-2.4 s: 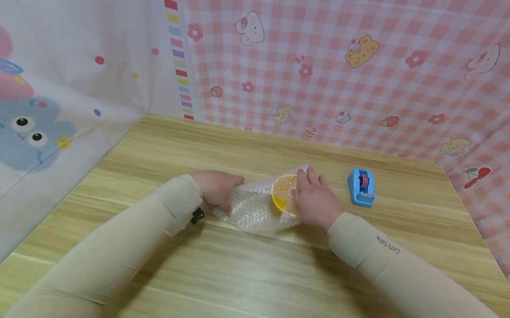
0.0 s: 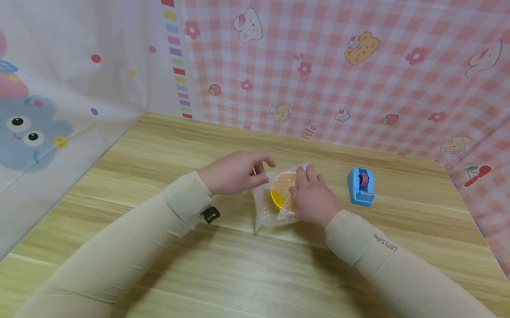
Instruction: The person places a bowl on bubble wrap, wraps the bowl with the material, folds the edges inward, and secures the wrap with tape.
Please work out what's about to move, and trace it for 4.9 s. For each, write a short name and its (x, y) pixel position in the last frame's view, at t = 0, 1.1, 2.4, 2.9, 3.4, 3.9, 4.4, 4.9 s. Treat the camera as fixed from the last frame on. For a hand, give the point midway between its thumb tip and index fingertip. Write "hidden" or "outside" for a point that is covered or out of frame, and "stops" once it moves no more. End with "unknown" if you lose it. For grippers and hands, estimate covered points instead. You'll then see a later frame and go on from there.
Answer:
clear bubble wrap sheet: (276, 199) (280, 202) (284, 200) (284, 200) (288, 198) (290, 197) stops
left hand: (270, 174) (290, 172) (284, 181) (286, 191) (287, 192) (288, 192) (293, 197) (295, 194)

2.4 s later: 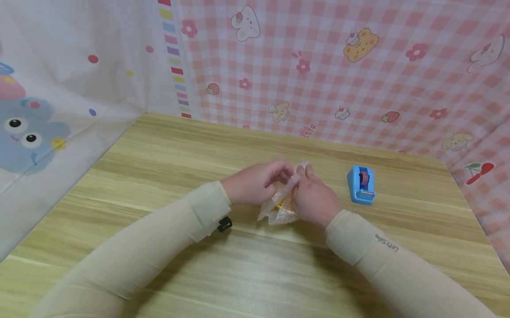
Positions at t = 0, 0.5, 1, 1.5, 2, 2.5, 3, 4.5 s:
clear bubble wrap sheet: (283, 200) (284, 199) (288, 197) (290, 197) (291, 196) (291, 195) (293, 193) hidden
left hand: (283, 180) (285, 190) (287, 191) (287, 192) (293, 196) (295, 193) (294, 189) unknown
right hand: (291, 177) (294, 175) (297, 177) (299, 174) (298, 174) (296, 177) (297, 179) (331, 165)

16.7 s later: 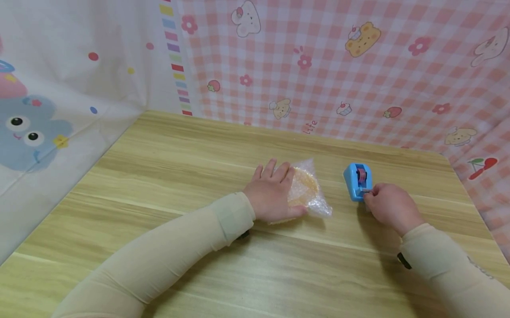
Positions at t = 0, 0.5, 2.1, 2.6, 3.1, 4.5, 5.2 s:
blue tape dispenser: (359, 181) (357, 181) (357, 182) (354, 183) (352, 185) (345, 183) (345, 183)

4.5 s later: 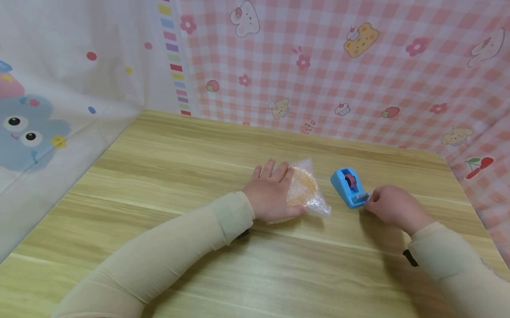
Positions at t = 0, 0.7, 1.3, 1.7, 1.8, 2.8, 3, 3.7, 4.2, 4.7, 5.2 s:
piece of clear tape: (363, 207) (358, 200) (347, 197) (343, 194) (342, 194) (324, 186) (318, 183) (310, 181) (305, 182) hidden hidden
right hand: (363, 207) (352, 204) (340, 198) (335, 196) (335, 196) (321, 186) (315, 183) (306, 185) (301, 184) stops

